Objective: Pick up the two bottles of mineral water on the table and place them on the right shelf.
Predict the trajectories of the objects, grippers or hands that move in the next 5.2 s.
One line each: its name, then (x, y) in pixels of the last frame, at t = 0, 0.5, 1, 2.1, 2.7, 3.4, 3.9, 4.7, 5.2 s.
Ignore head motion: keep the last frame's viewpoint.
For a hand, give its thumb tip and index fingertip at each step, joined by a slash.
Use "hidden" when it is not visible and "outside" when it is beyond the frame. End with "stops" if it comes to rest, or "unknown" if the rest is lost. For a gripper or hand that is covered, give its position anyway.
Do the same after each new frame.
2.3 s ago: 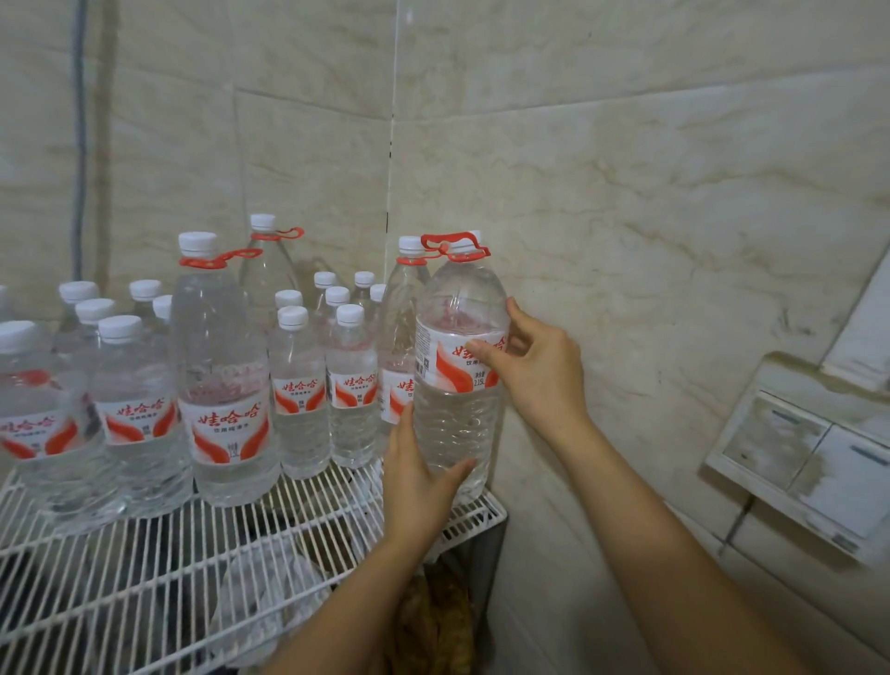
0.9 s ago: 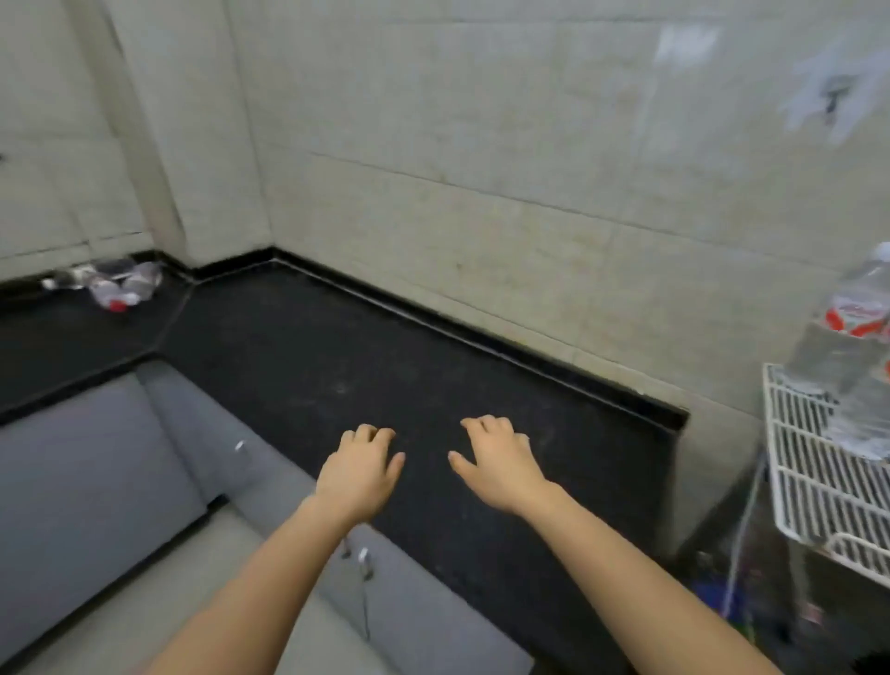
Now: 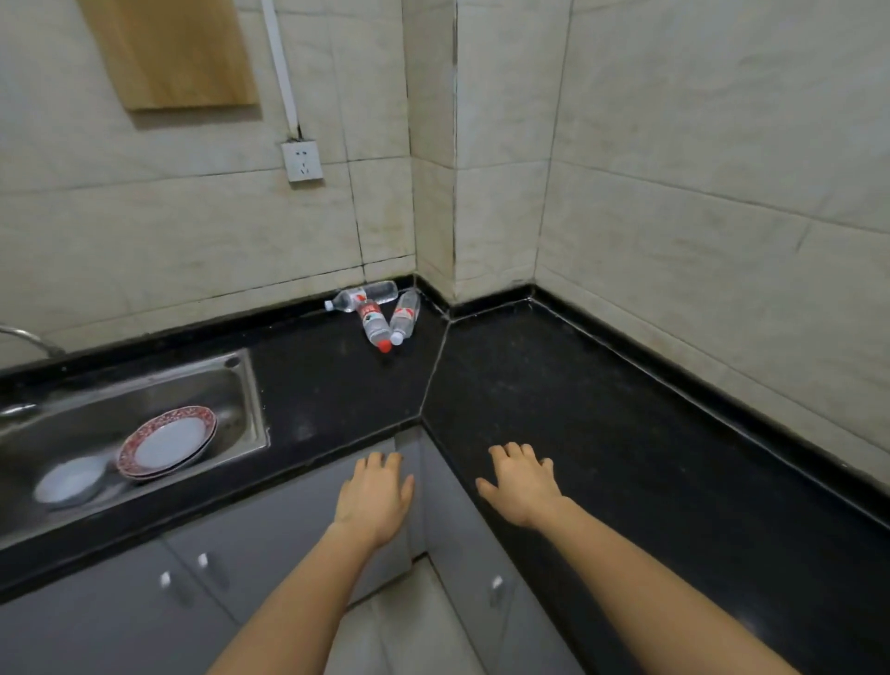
small red-capped water bottle: (374, 324) (374, 324) (374, 324) (367, 321) (425, 411) hidden hidden hidden hidden
small white-capped water bottle: (405, 316) (405, 316) (405, 316) (409, 327) (476, 449) hidden hidden hidden hidden
left hand: (411, 471)/(398, 451) (374, 379)/(369, 372) (379, 335)/(384, 341) (354, 332)/(347, 340) (438, 381)/(448, 362) unknown
right hand: (477, 477)/(491, 448) (413, 382)/(427, 374) (395, 338)/(407, 347) (413, 337)/(422, 342) (489, 418)/(497, 423) unknown

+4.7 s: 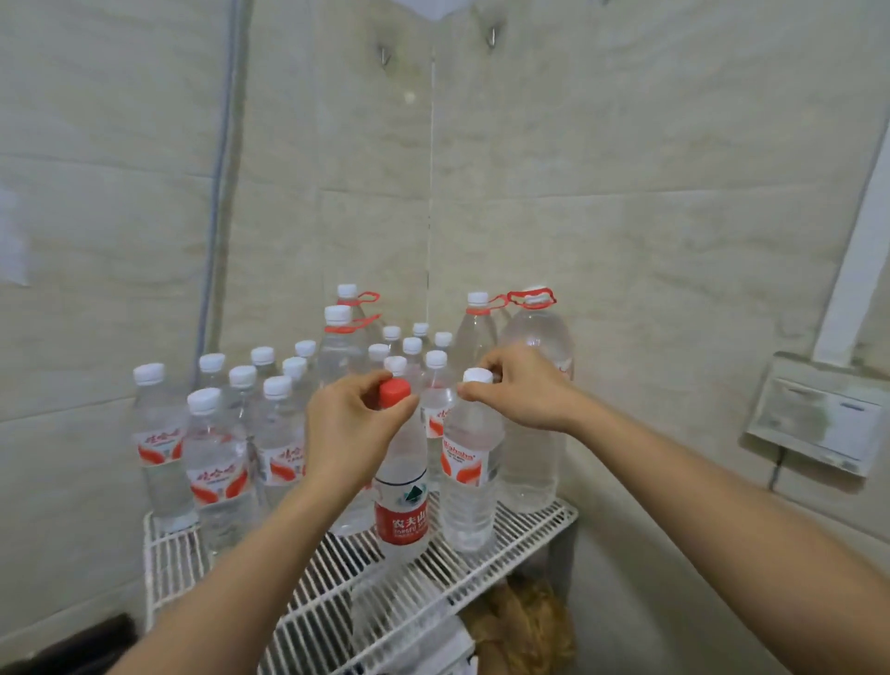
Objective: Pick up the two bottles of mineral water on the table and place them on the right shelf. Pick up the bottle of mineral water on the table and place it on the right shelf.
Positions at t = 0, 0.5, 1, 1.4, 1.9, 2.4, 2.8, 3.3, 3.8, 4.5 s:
small red-capped water bottle: (400, 476) (425, 459) (419, 459) (420, 457) (423, 456) (422, 457) (422, 458) (412, 459) stops
small white-capped water bottle: (470, 463) (469, 451) (463, 446) (463, 442) (464, 443) (465, 442) (468, 442) (462, 450) stops
left hand: (420, 393)/(402, 371) (441, 389)/(423, 365) (424, 399)/(417, 365) (433, 396)/(430, 375) (431, 392)/(424, 373) (433, 393)/(425, 370) (426, 399)/(410, 358) (91, 641)/(55, 601) unknown
right hand: (457, 388)/(501, 392) (450, 380)/(453, 374) (455, 389)/(477, 383) (445, 389)/(477, 377) (446, 386)/(476, 377) (452, 388)/(472, 386) (453, 375)/(455, 359) (161, 614)/(159, 547) unknown

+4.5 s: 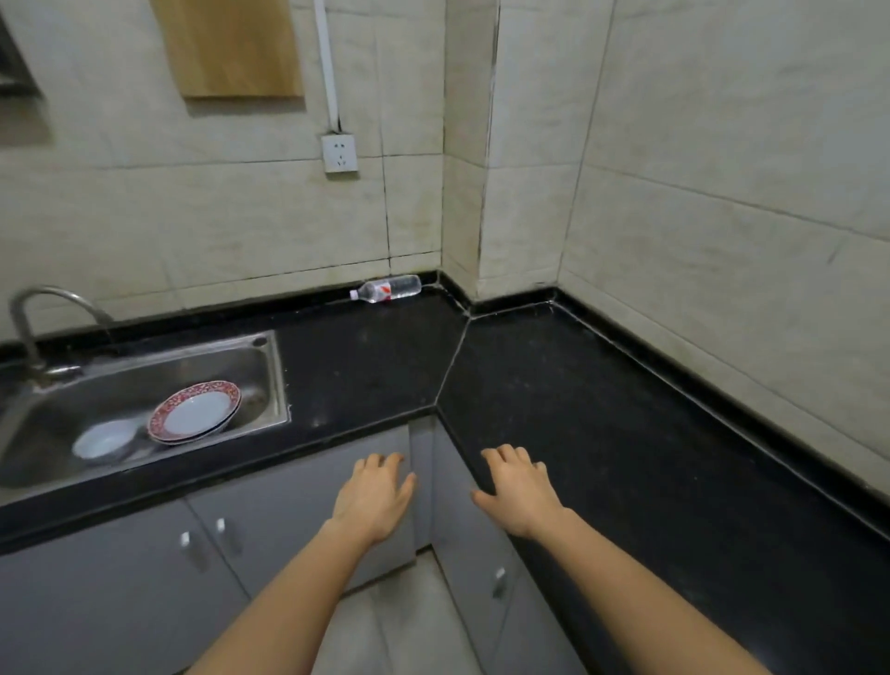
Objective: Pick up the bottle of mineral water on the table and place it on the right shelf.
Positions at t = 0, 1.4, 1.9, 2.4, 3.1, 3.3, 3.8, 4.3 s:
small white-capped water bottle: (388, 290) (388, 290) (390, 287) (401, 279) (499, 373) (581, 452) outside hidden
left hand: (413, 470)/(401, 451) (327, 333)/(321, 333) (328, 338)/(322, 338) (328, 330)/(323, 322) (461, 373)/(469, 371) (542, 427)/(556, 420) outside unknown
right hand: (473, 485)/(483, 447) (360, 312)/(369, 303) (360, 298)/(351, 285) (391, 272)/(396, 263) (497, 327)/(513, 332) (583, 399)/(601, 405) unknown

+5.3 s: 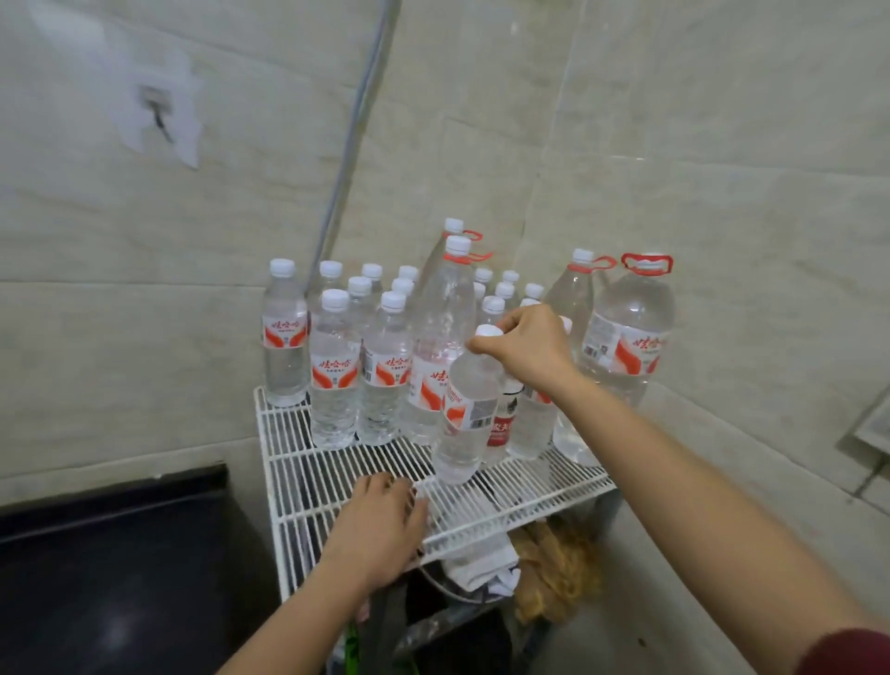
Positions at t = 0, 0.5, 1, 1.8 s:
right hand: (469, 343)/(501, 356) (474, 345)/(478, 345) (474, 346)/(452, 320) (469, 340)/(457, 314)

